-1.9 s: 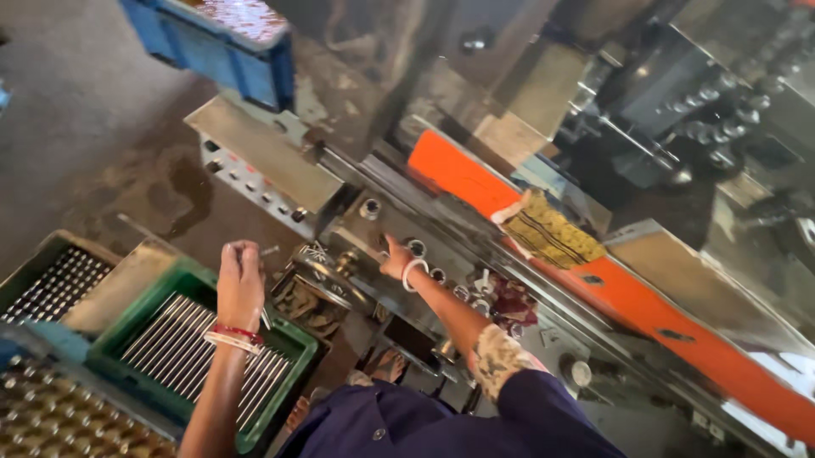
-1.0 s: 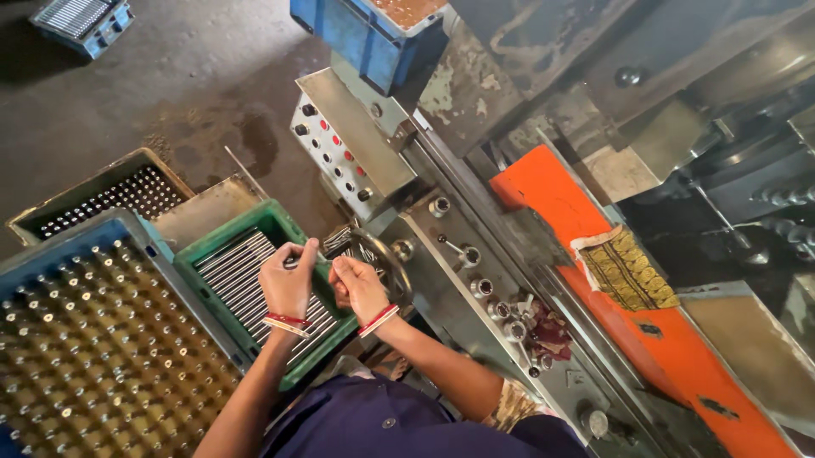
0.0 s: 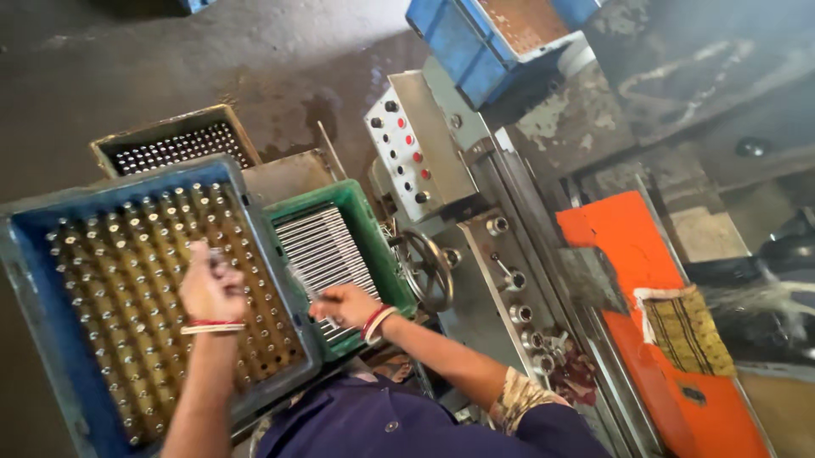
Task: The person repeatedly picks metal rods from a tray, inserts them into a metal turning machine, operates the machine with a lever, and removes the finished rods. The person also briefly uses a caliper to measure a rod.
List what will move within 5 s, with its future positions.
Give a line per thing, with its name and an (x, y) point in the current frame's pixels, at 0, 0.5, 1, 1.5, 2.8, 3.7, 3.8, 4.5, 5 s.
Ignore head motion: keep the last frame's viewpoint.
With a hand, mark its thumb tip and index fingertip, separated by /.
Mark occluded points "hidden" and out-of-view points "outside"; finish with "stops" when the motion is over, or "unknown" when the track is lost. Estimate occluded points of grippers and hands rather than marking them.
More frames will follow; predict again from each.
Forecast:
shiny steel rod: (309, 293) (315, 235) (333, 210) hidden hidden hidden hidden hidden hidden
shiny steel rod: hidden hidden hidden (237, 387) (381, 329) (334, 382) (333, 383) (331, 388) (330, 351)
small metal drive dog clamp: (214, 260) (141, 322) (151, 321) (167, 313) (361, 304) (367, 326) (368, 327) (379, 335) (400, 327)
left hand: (193, 242)/(207, 254) (126, 307)/(142, 311) (141, 310)/(154, 313) (158, 301)/(172, 304) (360, 295)/(365, 303) (394, 321)/(382, 338) (393, 325)/(385, 345) (402, 330)/(385, 351) (431, 330)/(415, 348)
right hand: (314, 303)/(311, 309) (302, 221)/(303, 222) (320, 203)/(325, 199) (252, 381)/(254, 376) (389, 351)/(404, 350) (413, 382)/(415, 375) (408, 386)/(412, 378) (407, 393)/(411, 382) (408, 376)/(408, 403)

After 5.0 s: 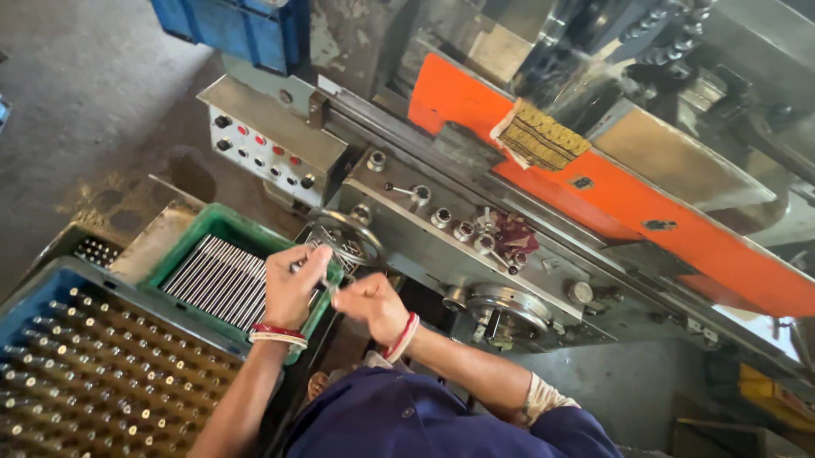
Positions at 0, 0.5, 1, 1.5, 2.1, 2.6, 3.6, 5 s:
shiny steel rod: hidden hidden hidden (613, 52) (601, 69) (597, 75) (575, 86) (578, 79)
shiny steel rod: (280, 334) (272, 316) (410, 142) (558, 104) (595, 101) (586, 107) (592, 112) (591, 71)
small metal drive dog clamp: (299, 265) (245, 293) (410, 105) hidden hidden hidden hidden (563, 60)
small metal drive dog clamp: hidden hidden hidden hidden (568, 55) (568, 55) (560, 63) (548, 72)
long metal tailstock lever: hidden outside outside outside (794, 168) (793, 162) stops
left hand: (326, 250)/(325, 273) (249, 259)/(257, 273) (428, 95)/(430, 104) (598, 46)/(597, 49) (600, 44)/(601, 63) (586, 51)/(589, 64) (572, 64)/(583, 71) (567, 52)/(572, 58)
right hand: (335, 299)/(352, 319) (463, 325)/(476, 342) (656, 302)/(660, 304) outside outside outside outside outside

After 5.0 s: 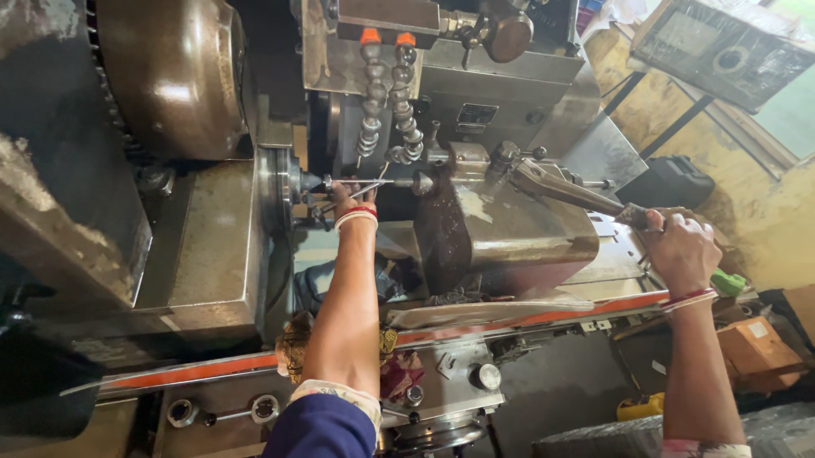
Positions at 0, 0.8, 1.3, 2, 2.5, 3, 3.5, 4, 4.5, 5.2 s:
shiny steel rod: (357, 193) (350, 197) (348, 199) (164, 352) outside outside outside outside outside hidden
small metal drive dog clamp: (327, 182) (324, 182) (325, 179) (299, 189) (299, 189) (299, 189) hidden hidden hidden hidden
small metal drive dog clamp: (318, 210) (318, 215) (317, 214) (133, 387) outside outside outside outside outside outside
long metal tailstock lever: (591, 200) (584, 208) (587, 202) (590, 167) stops
small ball-tipped control lever: (230, 415) (230, 415) (230, 415) (235, 420) (238, 423) (235, 433) stops
left hand: (326, 175)/(336, 173) (323, 176)/(331, 172) (327, 170)/(335, 171) (202, 353)/(161, 342) outside outside outside outside outside outside
right hand: (651, 213)/(667, 230) (643, 231)/(659, 255) (641, 251)/(674, 229) outside/(243, 446) outside outside outside outside outside outside

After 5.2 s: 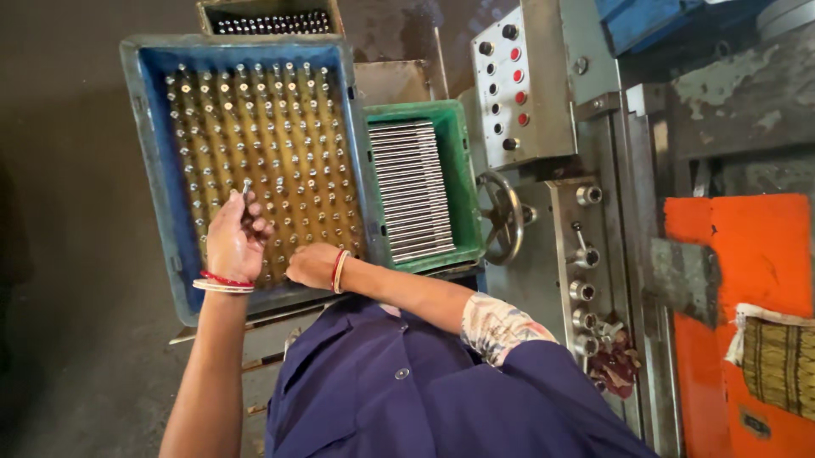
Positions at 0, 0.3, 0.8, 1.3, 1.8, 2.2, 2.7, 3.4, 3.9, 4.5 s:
shiny steel rod: hidden (284, 256) (399, 229) (403, 253) (408, 278) (395, 292) (431, 288) (417, 239) (421, 225) (574, 285)
small metal drive dog clamp: (246, 204) (267, 223) (381, 202) (459, 229) (442, 241) (442, 252) (452, 258) (443, 191) (433, 200) hidden
small metal hex key: hidden hidden hidden hidden (471, 285) (464, 288) (468, 301) hidden hidden hidden
left hand: (235, 195)/(251, 198) (256, 213)/(270, 216) (377, 195)/(385, 205) (465, 219)/(461, 226) (470, 245)/(447, 259) (465, 258)/(443, 268) (473, 267)/(458, 281) (439, 175)/(443, 186) (461, 180)/(459, 189) (544, 171)/(541, 175)
right hand: (295, 277)/(298, 276) (306, 256)/(301, 246) (423, 253)/(433, 247) (456, 296)/(472, 295) (472, 304)/(478, 300) (473, 309)/(476, 297) (464, 318)/(474, 324) (525, 335)/(531, 366) (469, 449)/outside outside

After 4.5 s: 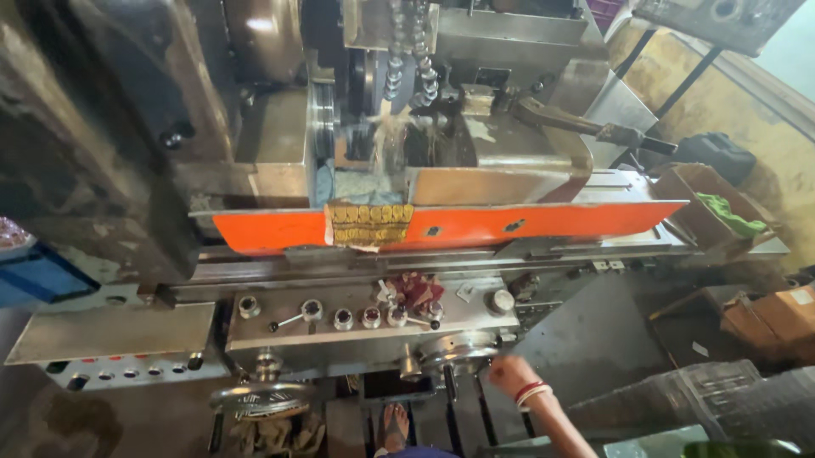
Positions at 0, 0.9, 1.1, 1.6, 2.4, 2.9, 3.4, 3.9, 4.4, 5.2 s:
shiny steel rod: hidden hidden (385, 116) (396, 115) (395, 118) (390, 118) (389, 124) (380, 142) (380, 129) (377, 131)
shiny steel rod: (290, 375) (394, 177) (406, 185) (410, 152) (404, 152) (405, 148) (406, 146) (404, 152) (388, 123) (389, 122)
small metal drive dog clamp: hidden hidden hidden (364, 108) (364, 108) (363, 111) (360, 110) (361, 139) (351, 127) (351, 129)
long metal tailstock lever: (596, 129) (584, 123) (578, 122) (574, 117) stops
left hand: (158, 402)/(164, 404) (396, 119)/(396, 120) (397, 128)/(397, 134) (384, 102)/(386, 110) (375, 105)/(386, 110) (367, 104)/(384, 110) (364, 118)/(373, 114) (374, 132)/(379, 126) (363, 113)/(365, 114) (365, 114)/(367, 114)
right hand: (486, 374)/(488, 373) (636, 127)/(651, 141) (628, 123)/(644, 154) (624, 120)/(638, 148) (623, 122)/(641, 145) (622, 122)/(639, 145) (611, 138)/(635, 154) (624, 121)/(647, 136) (625, 120)/(645, 134) (618, 135)/(639, 133)

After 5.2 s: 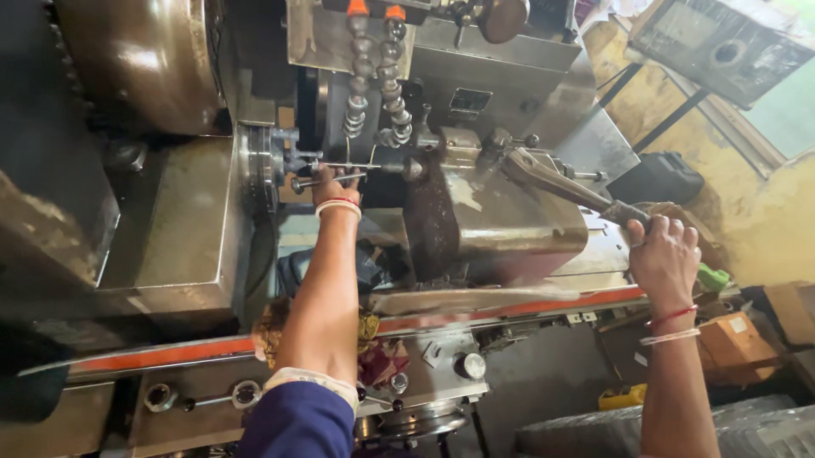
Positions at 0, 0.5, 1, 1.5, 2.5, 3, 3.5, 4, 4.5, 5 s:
shiny steel rod: (334, 179) (331, 254) hidden hidden hidden outside outside outside outside hidden
small metal drive dog clamp: (298, 184) (303, 217) outside outside outside outside outside outside outside outside
small metal drive dog clamp: (312, 163) (291, 150) (291, 150) (291, 150) hidden hidden hidden hidden hidden hidden
long metal tailstock lever: (581, 192) (560, 211) hidden hidden hidden hidden hidden hidden hidden hidden
small ball-tipped control lever: (209, 401) (201, 409) (192, 417) (197, 445) stops
left hand: (318, 158)/(321, 157) (339, 212)/(341, 196) outside outside outside outside outside outside outside outside
right hand: (631, 225)/(654, 224) (329, 456)/(314, 426) outside/(144, 434) outside outside outside outside outside outside outside

